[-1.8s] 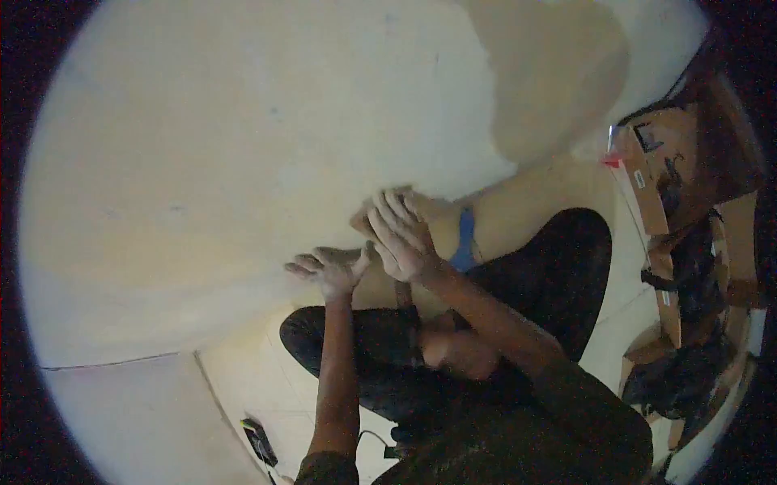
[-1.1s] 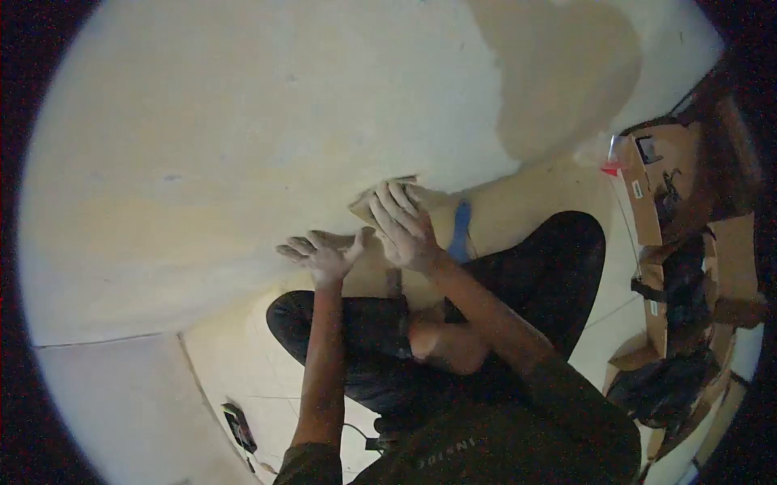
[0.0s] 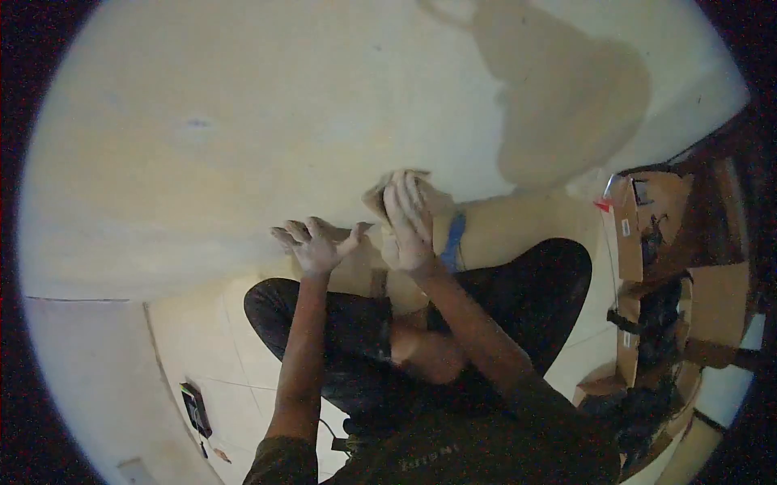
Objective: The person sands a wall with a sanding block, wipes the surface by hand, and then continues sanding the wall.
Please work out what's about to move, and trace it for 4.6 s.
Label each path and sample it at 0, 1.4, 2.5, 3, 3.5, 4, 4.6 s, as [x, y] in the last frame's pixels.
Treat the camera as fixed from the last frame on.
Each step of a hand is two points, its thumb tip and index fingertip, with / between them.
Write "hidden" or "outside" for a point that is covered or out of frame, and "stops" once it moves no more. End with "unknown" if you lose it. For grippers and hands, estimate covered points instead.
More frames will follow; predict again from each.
folded reddish sandpaper block: [392, 194] [395, 205] [388, 210] [380, 216] [383, 228] [372, 232] [368, 256]
left hand: [358, 233]/[305, 213] [352, 231]/[296, 213] [350, 232]/[300, 213] [350, 231]/[299, 208] [351, 244]/[299, 210] [345, 240]/[311, 211] [343, 245]/[333, 214]
right hand: [383, 219]/[385, 187] [381, 226]/[389, 195] [376, 230]/[377, 202] [368, 240]/[371, 209] [373, 254]/[374, 221] [360, 261]/[354, 231] [360, 260]/[363, 251]

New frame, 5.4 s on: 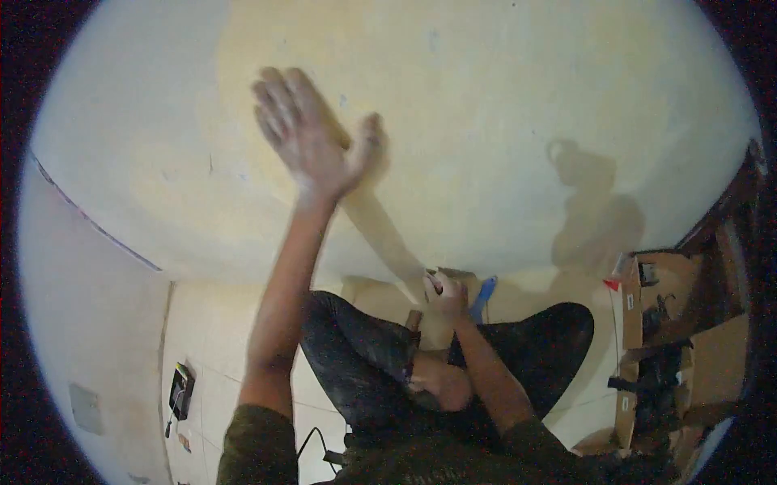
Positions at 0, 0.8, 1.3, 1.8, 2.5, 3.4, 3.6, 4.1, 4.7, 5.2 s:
left hand: [371, 114]/[288, 70] [522, 48]/outside [578, 170]/[599, 123] [564, 60]/outside [485, 75]/[511, 7] [467, 225]/[504, 192] [476, 114]/[458, 26] [512, 246]/[545, 211] [568, 226]/[597, 181] [565, 240]/[592, 206]

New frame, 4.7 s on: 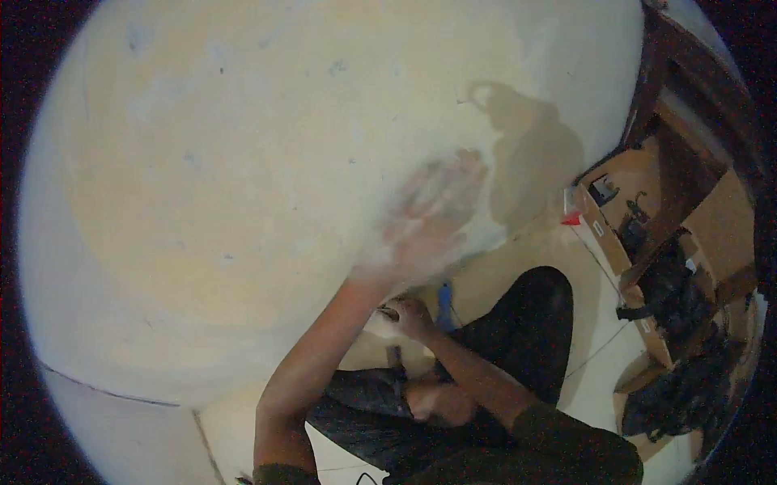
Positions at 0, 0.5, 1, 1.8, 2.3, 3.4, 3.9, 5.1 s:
folded reddish sandpaper block: [388, 313] [389, 313] [388, 312] [387, 309] [390, 299] [366, 279] [417, 257] [382, 249]
left hand: [464, 227]/[467, 166] [467, 242]/[480, 191] [461, 261]/[461, 232] [294, 271]/[335, 224] [307, 285]/[305, 262] [279, 238]/[220, 221] [330, 289]/[275, 292] [365, 296]/[298, 296]
right hand: [381, 314]/[385, 308] [383, 316]/[385, 307] [385, 317]/[384, 305] [377, 312]/[386, 308] [381, 300]/[389, 298] [364, 286]/[373, 278] [427, 236]/[446, 225] [382, 233]/[396, 236]

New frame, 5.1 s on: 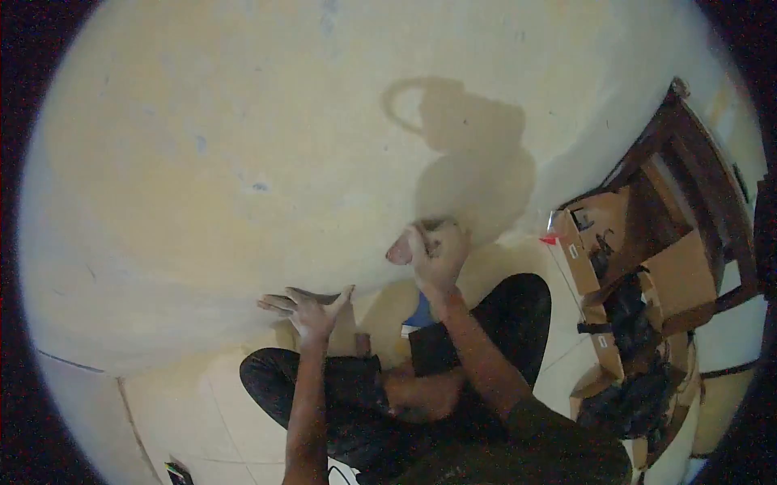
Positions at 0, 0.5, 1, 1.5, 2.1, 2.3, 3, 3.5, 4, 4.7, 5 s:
folded reddish sandpaper block: [409, 244] [405, 243] [398, 240] [395, 234] [405, 241] [398, 219] [395, 190] [383, 175] [369, 154] [353, 186] [370, 255]
right hand: [412, 226]/[428, 231] [407, 225]/[421, 226] [402, 221]/[417, 222] [397, 217]/[412, 221] [408, 222]/[422, 227] [401, 200]/[419, 208] [402, 167]/[421, 181] [390, 147]/[417, 161] [376, 117]/[405, 130] [353, 152]/[388, 167] [366, 229]/[399, 237]

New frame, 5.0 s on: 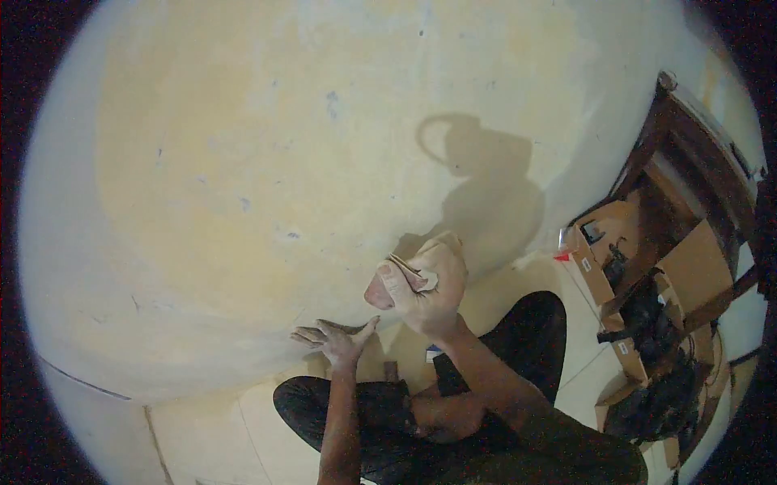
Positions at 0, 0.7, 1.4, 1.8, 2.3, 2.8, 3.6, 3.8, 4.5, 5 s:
folded reddish sandpaper block: [392, 283] [414, 303] [446, 307] [452, 304] [454, 301] [442, 307] [466, 293] [471, 292] [474, 291] [483, 282]
right hand: [387, 261]/[416, 265] [408, 283]/[427, 289] [452, 284]/[458, 297] [459, 280]/[464, 294] [472, 280]/[460, 284] [446, 295]/[442, 295] [465, 285]/[462, 284] [472, 283]/[471, 284] [477, 280]/[471, 283] [491, 269]/[493, 269]

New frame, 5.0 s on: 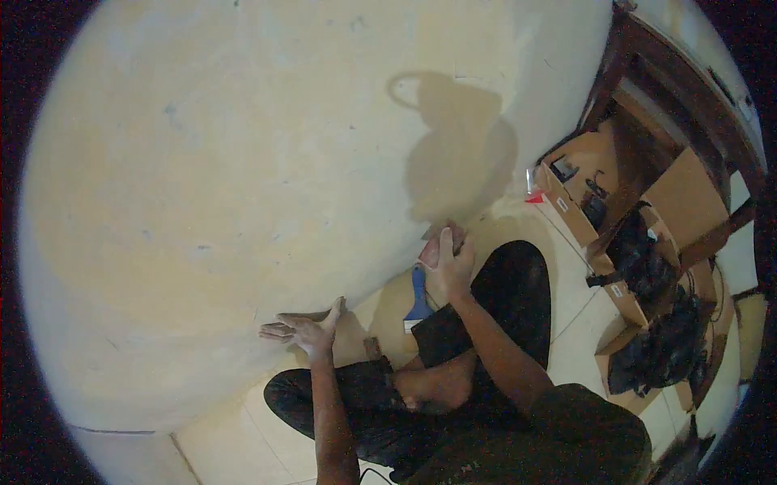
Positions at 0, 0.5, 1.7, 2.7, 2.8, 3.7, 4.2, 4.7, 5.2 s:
folded reddish sandpaper block: [441, 245] [440, 210] [438, 210] [444, 220] [446, 217] [449, 195] [456, 200] [467, 199] [465, 182]
left hand: [340, 305]/[274, 318] [341, 305]/[274, 316] [341, 303]/[276, 317] [341, 304]/[275, 319] [341, 304]/[274, 318] [335, 307]/[278, 316] [344, 304]/[285, 305] [226, 227]/[129, 244] [254, 210]/[163, 205]
right hand: [445, 230]/[450, 229] [444, 199]/[451, 198] [441, 201]/[446, 205] [448, 203]/[457, 204] [450, 202]/[458, 202] [455, 186]/[466, 185] [463, 183]/[469, 184] [473, 181]/[481, 180] [471, 171]/[478, 171]

